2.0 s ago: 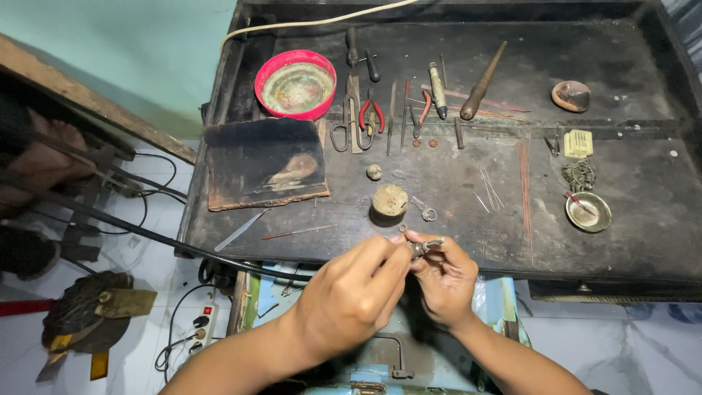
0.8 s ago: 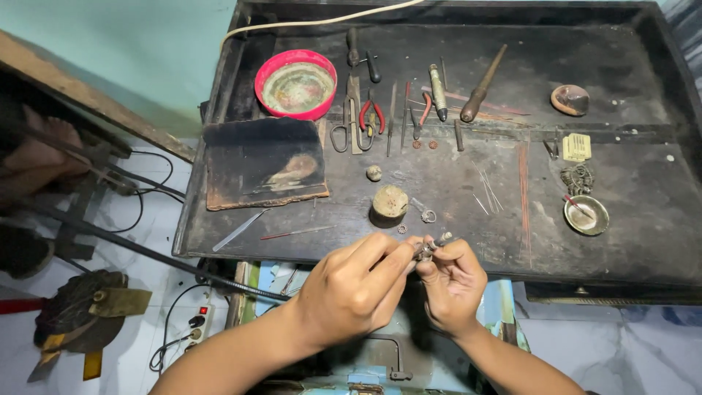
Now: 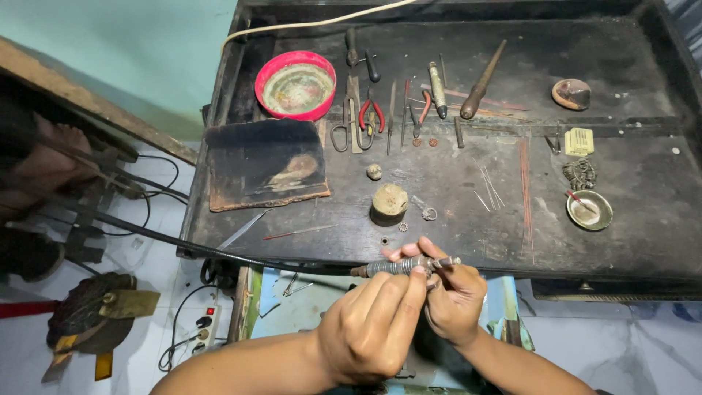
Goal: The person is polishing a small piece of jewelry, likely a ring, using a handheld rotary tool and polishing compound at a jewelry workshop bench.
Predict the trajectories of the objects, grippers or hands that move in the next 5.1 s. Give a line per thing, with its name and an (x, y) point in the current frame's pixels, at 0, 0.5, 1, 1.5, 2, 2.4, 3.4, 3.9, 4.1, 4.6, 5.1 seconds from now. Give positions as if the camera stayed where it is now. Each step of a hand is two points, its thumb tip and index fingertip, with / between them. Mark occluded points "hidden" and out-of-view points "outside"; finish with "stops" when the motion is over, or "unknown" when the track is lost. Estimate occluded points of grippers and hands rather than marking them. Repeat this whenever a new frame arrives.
silver rotary handpiece with black flexible shaft: (399, 267) (406, 265) (417, 259) (418, 261) (417, 253) (412, 261) (411, 259) (410, 265) (412, 265) (402, 270) (389, 283)
left hand: (419, 296)/(420, 268) (415, 285)/(417, 270) (400, 270)/(408, 257) (405, 279)/(412, 256) (403, 276)/(403, 256) (397, 270)/(402, 252) (391, 280)/(396, 270) (396, 271)/(401, 257) (393, 280)/(402, 261) (382, 275)/(387, 260) (328, 223)/(328, 199)
right hand: (424, 270)/(419, 246) (419, 269)/(415, 272) (429, 269)/(438, 271) (426, 270)/(435, 260) (416, 263)/(410, 245) (417, 269)/(431, 269) (412, 265)/(406, 250) (415, 273)/(430, 272) (417, 273)/(427, 271) (411, 273)/(413, 259) (424, 273)/(419, 257)

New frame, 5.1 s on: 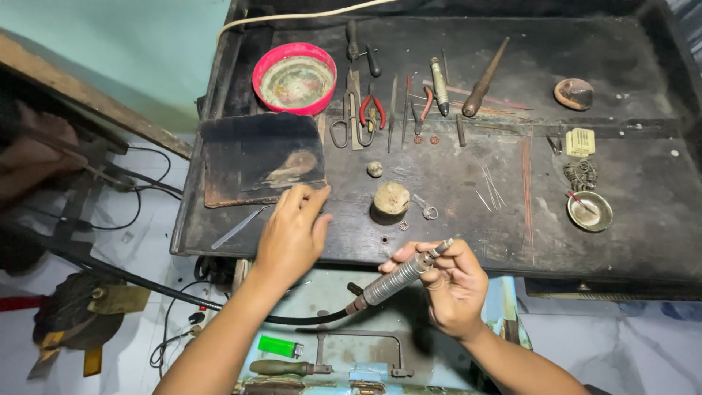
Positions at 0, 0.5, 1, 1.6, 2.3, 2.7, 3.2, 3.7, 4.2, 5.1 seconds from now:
silver rotary handpiece with black flexible shaft: (394, 282) (390, 280) (387, 274) (382, 274) (381, 279) (380, 274) (375, 265) (369, 237) (395, 189) (395, 191)
left hand: (330, 219)/(329, 194) (404, 285)/(404, 243) (397, 277)/(395, 240) (391, 277)/(389, 240) (389, 282)/(388, 247) (387, 275)/(388, 247) (379, 269)/(398, 252) (359, 232)/(388, 221) (395, 197)/(414, 185) (318, 315)/(305, 303)
right hand: (430, 273)/(424, 256) (428, 271)/(429, 259) (421, 264)/(419, 253) (412, 262)/(403, 233) (411, 269)/(402, 237) (407, 268)/(394, 227) (418, 256)/(412, 247) (422, 239)/(424, 238) (450, 202)/(450, 199) (451, 203)/(449, 206)

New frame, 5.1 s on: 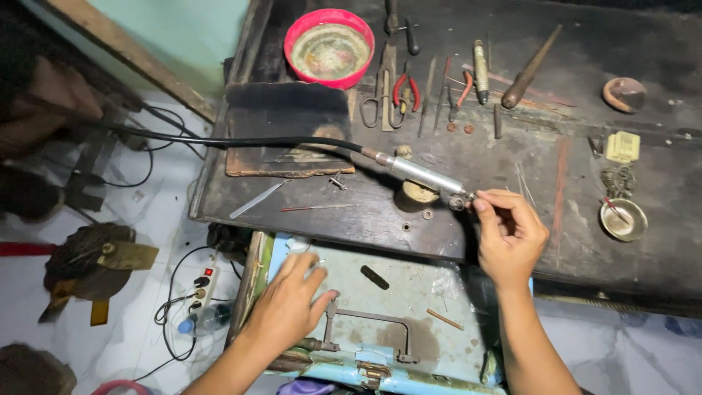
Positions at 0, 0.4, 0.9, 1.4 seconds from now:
jeweler's saw with wooden handle: (348, 319) (349, 316) (372, 229) (476, 219)
left hand: (332, 294)/(319, 281) (303, 356)/(299, 344) (369, 310)/(381, 302) (440, 259)/(450, 220)

